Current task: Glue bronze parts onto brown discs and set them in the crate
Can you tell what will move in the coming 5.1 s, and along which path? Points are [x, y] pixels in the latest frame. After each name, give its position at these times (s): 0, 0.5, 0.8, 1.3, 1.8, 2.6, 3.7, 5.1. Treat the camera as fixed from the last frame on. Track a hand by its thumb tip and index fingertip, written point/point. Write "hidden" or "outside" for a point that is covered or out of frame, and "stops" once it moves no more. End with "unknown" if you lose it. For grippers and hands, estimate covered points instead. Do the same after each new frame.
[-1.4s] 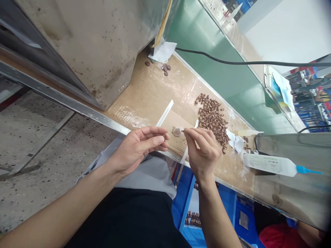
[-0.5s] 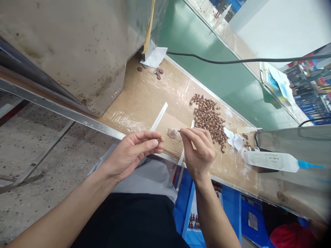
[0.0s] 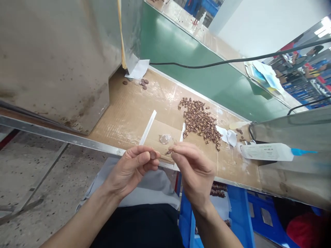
small bronze part: [169, 152] [165, 154] [167, 155] [165, 156] [165, 158] [168, 157] [201, 145] [214, 178]
brown disc: [153, 155] [158, 157] [159, 158] [159, 158] [160, 159] [164, 157] [199, 144] [212, 178]
left hand: [152, 154]/[152, 152] [158, 156]/[156, 154] [159, 158]/[158, 156] [159, 156]/[157, 155] [160, 158]/[157, 155] [166, 157]/[161, 156] [176, 154]/[174, 153] [210, 181]/[206, 189]
right hand: [174, 153]/[172, 152] [170, 155]/[169, 153] [171, 155]/[171, 152] [170, 156]/[168, 155] [171, 158]/[169, 158] [174, 160]/[173, 158] [205, 148]/[200, 146] [222, 178]/[223, 177]

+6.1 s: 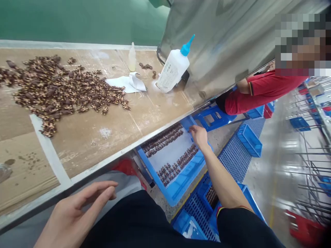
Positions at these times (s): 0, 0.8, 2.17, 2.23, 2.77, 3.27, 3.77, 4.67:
small bronze part: hidden hidden hidden hidden hidden [37, 156] outside outside
left hand: [112, 189]/[111, 186] [113, 198]/[114, 192] unknown
right hand: [190, 129]/[188, 129] [181, 135]/[183, 131] unknown

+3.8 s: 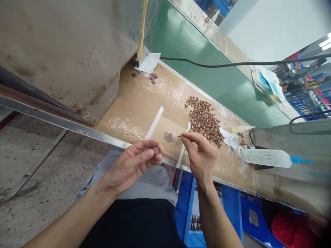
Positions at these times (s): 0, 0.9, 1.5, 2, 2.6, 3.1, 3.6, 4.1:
small bronze part: [180, 136] [173, 136] [173, 136] [175, 135] [178, 134] [183, 135] [180, 152] [173, 153]
brown disc: [156, 150] [155, 150] [154, 150] [157, 149] [160, 149] [161, 150] [164, 156] [164, 155]
left hand: [155, 152]/[157, 146] [154, 151]/[157, 145] [154, 150]/[158, 145] [156, 150]/[159, 145] [160, 150]/[162, 146] [161, 149]/[163, 147] [165, 154]/[164, 153] [164, 152]/[162, 151]
right hand: [185, 138]/[183, 137] [179, 137]/[174, 137] [179, 137]/[175, 137] [181, 137]/[176, 136] [184, 136]/[180, 136] [190, 138]/[187, 136] [183, 153]/[185, 152] [177, 155]/[179, 152]

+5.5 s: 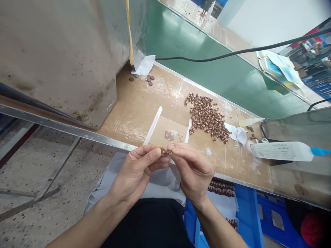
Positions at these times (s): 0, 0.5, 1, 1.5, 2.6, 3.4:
small bronze part: [167, 152] [169, 152] [185, 152] [203, 143] [223, 178] [237, 189]
brown disc: [163, 152] [165, 152] [182, 152] [201, 142] [219, 176] [233, 187]
left hand: [163, 149]/[161, 149] [166, 150]/[163, 151] [170, 147]/[172, 148] [164, 145]/[167, 148] [212, 183]/[222, 183] [225, 188]/[227, 195]
right hand: [172, 155]/[172, 154] [173, 156]/[174, 154] [193, 155]/[194, 152] [206, 146]/[203, 143] [231, 187]/[246, 184] [245, 195]/[258, 196]

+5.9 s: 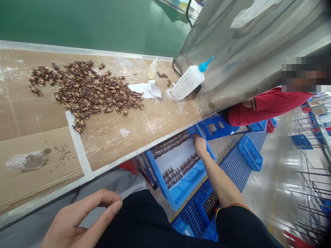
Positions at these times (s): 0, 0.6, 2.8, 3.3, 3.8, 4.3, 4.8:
small bronze part: hidden hidden hidden hidden [106, 128] outside outside

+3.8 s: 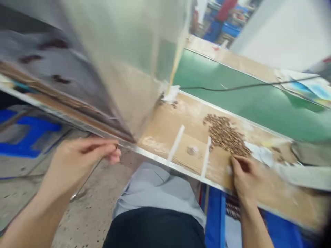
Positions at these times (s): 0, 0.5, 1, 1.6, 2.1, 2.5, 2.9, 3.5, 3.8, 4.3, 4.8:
small bronze part: [231, 158] [202, 171] [201, 174] [215, 153] [199, 149] [197, 150] [197, 150] [208, 154] [203, 157] [199, 159] [198, 160]
brown disc: [117, 147] [192, 166] [196, 177] [191, 162] hidden hidden hidden [191, 157] [195, 160] stops
left hand: [122, 142]/[120, 140] [194, 166]/[191, 168] [198, 175]/[193, 180] [192, 163]/[194, 161] [186, 153]/[187, 150] [186, 153]/[187, 150] [186, 152]/[187, 149] [192, 156]/[193, 154] [196, 159]/[195, 158] stops
right hand: [236, 160]/[237, 159] [205, 172]/[207, 170] [203, 175]/[202, 174] [219, 156]/[218, 153] [204, 151]/[200, 150] [204, 151]/[199, 150] [203, 152]/[198, 150] [212, 156]/[213, 153] [205, 159]/[206, 156] [203, 159]/[204, 157] [202, 161]/[202, 159]

